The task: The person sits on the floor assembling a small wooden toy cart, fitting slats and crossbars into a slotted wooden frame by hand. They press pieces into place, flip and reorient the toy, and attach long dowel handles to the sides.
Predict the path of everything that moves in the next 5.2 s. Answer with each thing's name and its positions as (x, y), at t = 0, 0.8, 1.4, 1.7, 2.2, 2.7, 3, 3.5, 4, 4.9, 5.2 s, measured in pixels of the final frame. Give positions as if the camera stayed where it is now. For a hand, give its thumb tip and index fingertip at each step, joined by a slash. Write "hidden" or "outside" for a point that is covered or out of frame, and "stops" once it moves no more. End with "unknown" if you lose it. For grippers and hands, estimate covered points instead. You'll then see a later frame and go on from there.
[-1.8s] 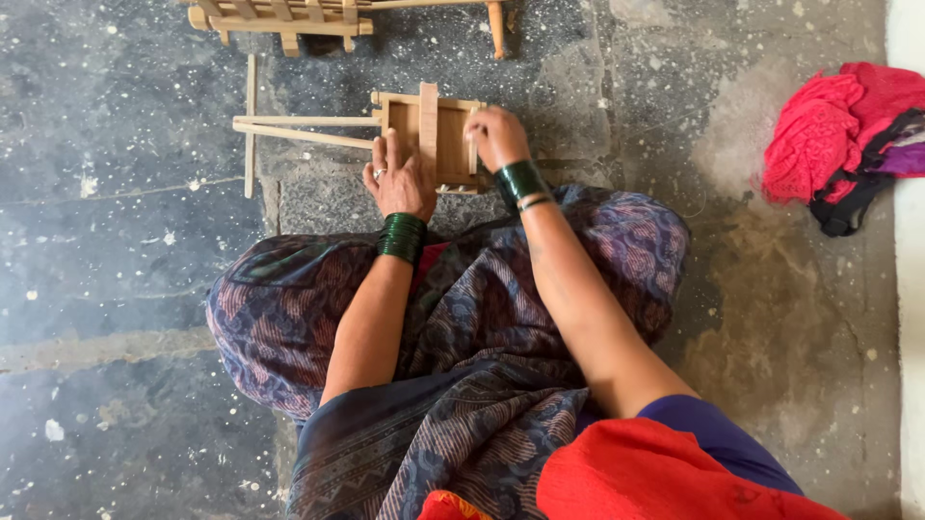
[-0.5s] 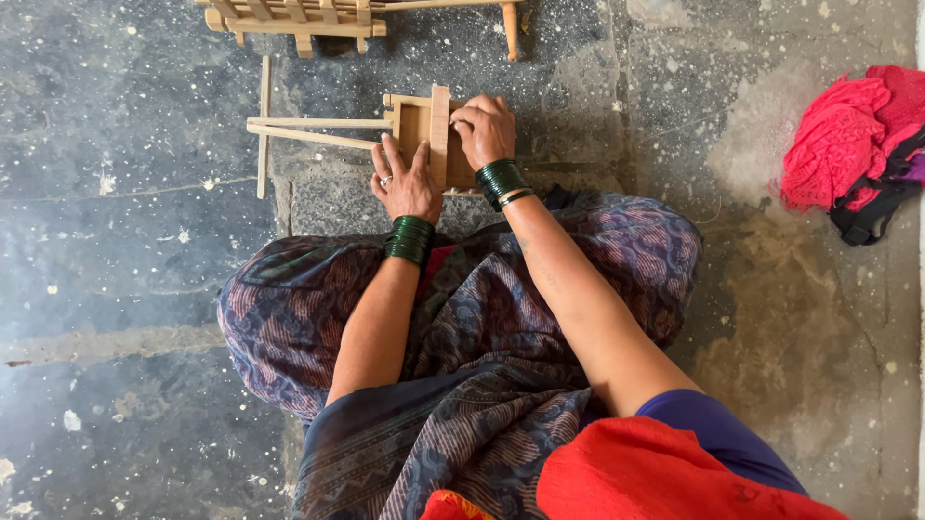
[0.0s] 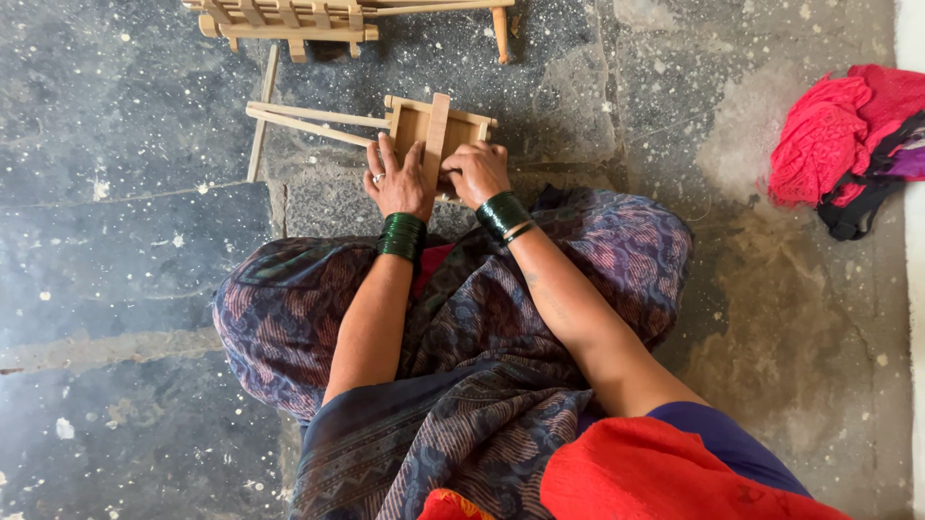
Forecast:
small wooden toy cart: (435, 146) (436, 138) (438, 138) (439, 137) (440, 140) (448, 139) stops
left hand: (416, 165)/(417, 144) (445, 183)/(422, 143) (448, 187)/(387, 129) (446, 178)/(384, 128) (442, 195)/(392, 135) (410, 183)/(405, 131) (409, 177)/(403, 132) (424, 176)/(406, 134) (425, 172)/(409, 133) (417, 185)/(388, 130) (411, 186)/(389, 135)
right hand: (450, 171)/(444, 171) (464, 157)/(460, 163) (473, 151)/(470, 154) (442, 164)/(441, 169) (431, 73)/(414, 80) (437, 141)/(431, 150) (430, 144)/(424, 152) (420, 110)/(418, 115) (428, 131)/(425, 136) (408, 127)/(407, 132) (409, 100)/(409, 109)

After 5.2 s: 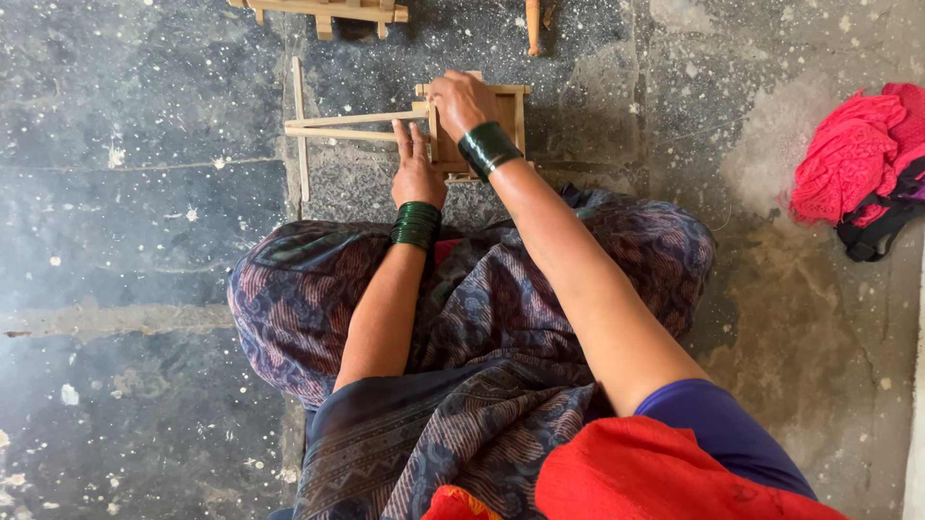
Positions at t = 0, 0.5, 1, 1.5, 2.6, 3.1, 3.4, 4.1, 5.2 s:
small scrap of sandpaper: hidden hidden (528, 87) (521, 85) (496, 91) hidden hidden hidden hidden
left hand: (425, 174)/(407, 120) (441, 166)/(413, 116) (443, 178)/(419, 121) (459, 178)/(416, 131) (458, 176)/(417, 131) (458, 175)/(421, 128) (463, 176)/(425, 129) (461, 165)/(425, 121) (454, 169)/(454, 129)
right hand: (431, 87)/(430, 95) (456, 155)/(445, 157) (531, 88)/(534, 83) (516, 80)/(521, 79) (494, 85)/(494, 87) (440, 87)/(438, 90) (458, 86)/(452, 87) (456, 143)/(457, 146) (475, 118)/(473, 121)

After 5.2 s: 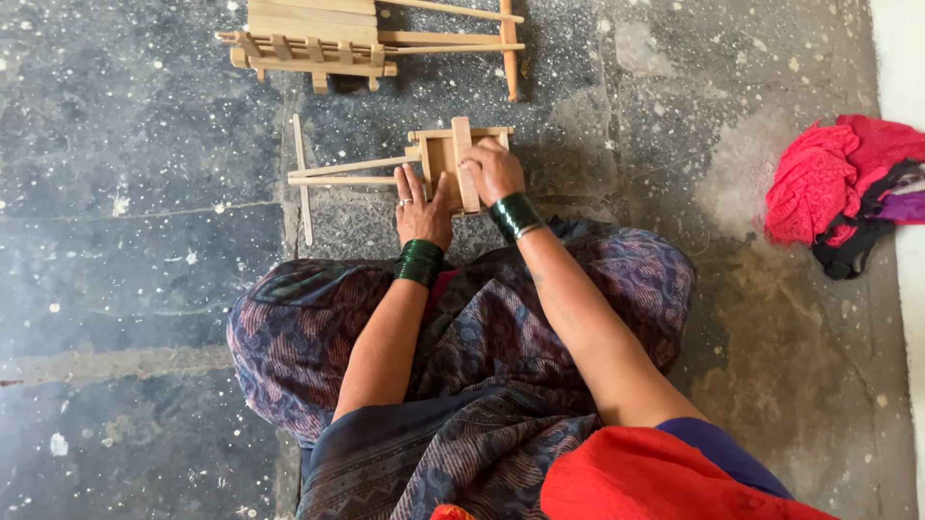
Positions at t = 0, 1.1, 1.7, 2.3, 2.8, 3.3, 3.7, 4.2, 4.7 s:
left hand: (445, 207)/(443, 170) (449, 207)/(446, 171) (451, 207)/(447, 170) (475, 208)/(450, 175) (481, 216)/(453, 177) (483, 213)/(454, 175) (488, 214)/(456, 178) (486, 214)/(454, 178) (475, 218)/(444, 180)
right hand: (462, 159)/(461, 162) (485, 173)/(483, 173) (489, 183)/(484, 175) (490, 186)/(487, 183) (487, 161)/(485, 161) (492, 169)/(486, 163) (495, 175)/(490, 170) (490, 171)/(487, 170) (481, 177)/(479, 178)

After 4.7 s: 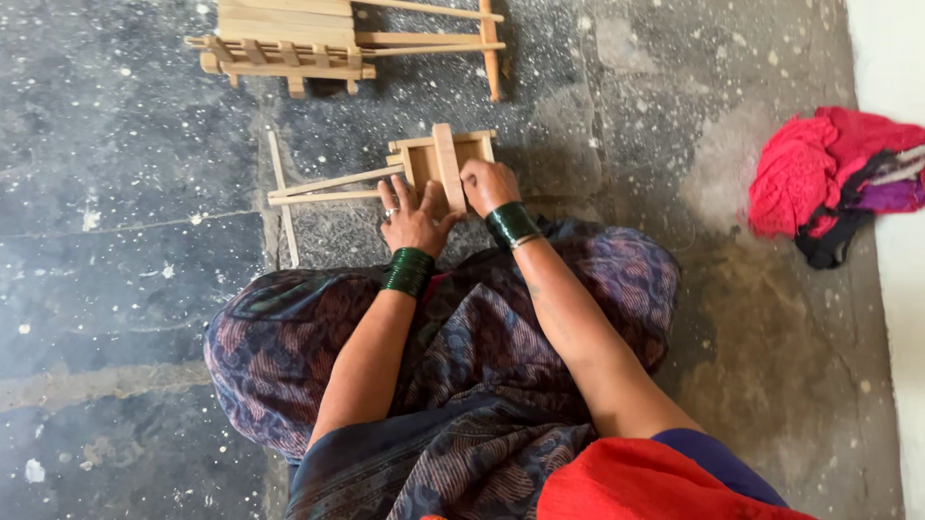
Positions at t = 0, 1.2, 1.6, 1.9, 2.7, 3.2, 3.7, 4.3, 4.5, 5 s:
small scrap of sandpaper: hidden (461, 167) (448, 171) (443, 173) (461, 171) hidden hidden hidden hidden hidden
left hand: (462, 219)/(429, 182) (452, 219)/(415, 175) (451, 220)/(447, 169) (454, 217)/(443, 174) (473, 239)/(444, 189) (478, 241)/(464, 205) (485, 242)/(476, 209) (492, 224)/(475, 181) (498, 229)/(477, 187) (477, 238)/(473, 197)
right hand: (466, 177)/(464, 178) (465, 167)/(462, 160) (457, 171)/(449, 166) (452, 178)/(446, 168) (460, 170)/(457, 162) (407, 178)/(403, 184) (349, 181)/(342, 194) (329, 190)/(324, 199) (316, 168)/(306, 183) (408, 145)/(402, 150)

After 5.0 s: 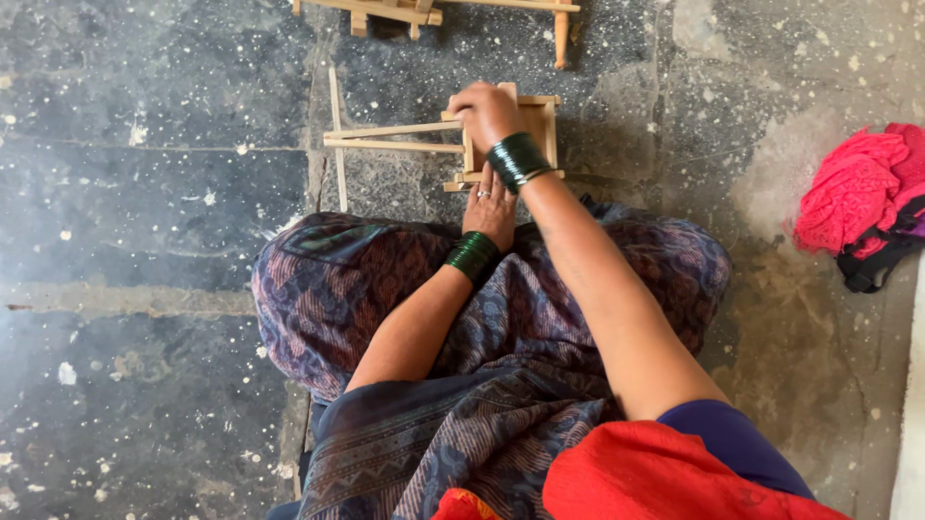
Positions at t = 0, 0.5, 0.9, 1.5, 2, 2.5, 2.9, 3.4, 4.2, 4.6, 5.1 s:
small wooden toy cart: (507, 140) (497, 140) (492, 138) (490, 137) (488, 137) (488, 136) (487, 137) (486, 137) (479, 124) stops
left hand: (508, 210)/(511, 168) (496, 210)/(503, 161) (495, 216)/(498, 163) (492, 214)/(499, 158) (489, 219)/(496, 160) (479, 205)/(493, 153) (456, 160)/(427, 125) (455, 155)/(438, 123) (452, 175)/(430, 120) (454, 169)/(417, 120) (429, 170)/(414, 116)
right hand: (456, 104)/(448, 108) (512, 121)/(512, 117) (506, 125)/(503, 123) (507, 128)/(505, 124) (516, 124)/(513, 122) (548, 113)/(548, 106) (540, 122)/(541, 115) (534, 120)/(536, 112) (528, 135)/(528, 119) stops

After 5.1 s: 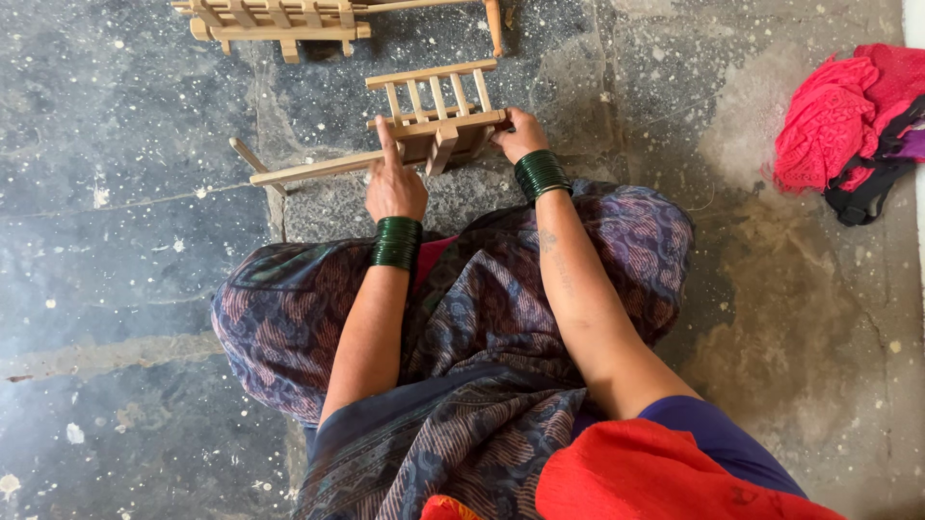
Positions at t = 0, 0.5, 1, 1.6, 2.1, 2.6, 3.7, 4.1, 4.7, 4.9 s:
left hand: (399, 179)/(375, 129) (413, 168)/(406, 119) (419, 144)/(431, 117) (427, 131)/(431, 103) (439, 126)/(416, 84) (439, 135)/(411, 92) (441, 139)/(400, 83) (446, 137)/(400, 81) (436, 139)/(393, 64) (436, 143)/(391, 61)
right hand: (487, 129)/(491, 117) (486, 130)/(491, 116) (497, 127)/(493, 114) (514, 105)/(510, 97) (495, 96)/(487, 104) (486, 103)/(480, 111) (442, 83)/(438, 92) (454, 122)/(449, 124) (445, 106)/(430, 116) (430, 95)/(420, 106)

